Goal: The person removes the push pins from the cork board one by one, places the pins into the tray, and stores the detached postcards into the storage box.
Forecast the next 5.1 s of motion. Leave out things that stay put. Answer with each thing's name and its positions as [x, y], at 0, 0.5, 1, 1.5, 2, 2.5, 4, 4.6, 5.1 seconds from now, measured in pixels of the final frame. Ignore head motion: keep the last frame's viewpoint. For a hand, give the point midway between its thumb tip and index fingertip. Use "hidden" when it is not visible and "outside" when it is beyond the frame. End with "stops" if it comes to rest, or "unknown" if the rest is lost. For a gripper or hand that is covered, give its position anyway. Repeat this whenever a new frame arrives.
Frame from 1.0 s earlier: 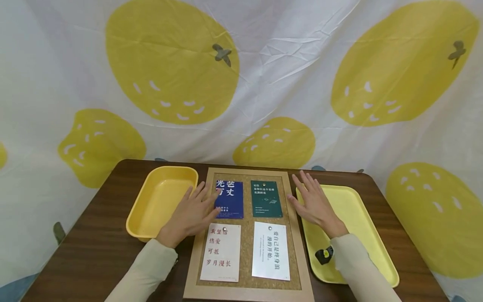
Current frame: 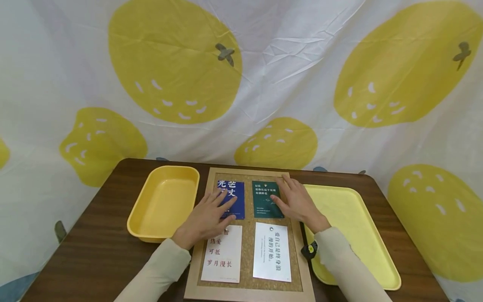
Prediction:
right hand: [275, 185] [265, 185] [258, 185] [251, 186] [246, 186] [243, 185] [234, 184] stops

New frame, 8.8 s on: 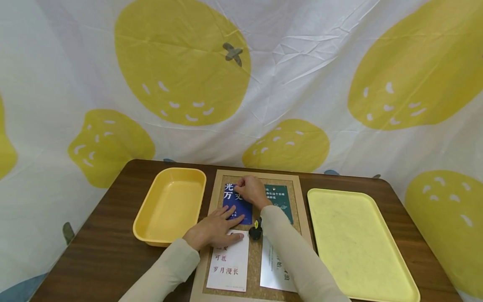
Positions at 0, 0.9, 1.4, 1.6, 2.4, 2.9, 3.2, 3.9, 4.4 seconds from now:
small metal push pin: [235, 187] [236, 187] [237, 186] [237, 187] [240, 185] [243, 185] [246, 186] [259, 187] [270, 188]
right hand: [240, 186] [241, 185] [241, 186] [241, 185] [243, 184] [245, 184] [248, 185] [261, 186] [272, 187]

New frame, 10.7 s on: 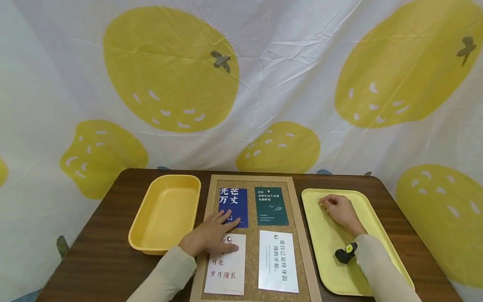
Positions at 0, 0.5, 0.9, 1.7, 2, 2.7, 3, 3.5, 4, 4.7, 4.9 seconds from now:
right hand: [320, 197] [318, 194] [309, 192] [286, 192] [276, 195] [258, 200] [253, 198] [250, 191] [247, 189] stops

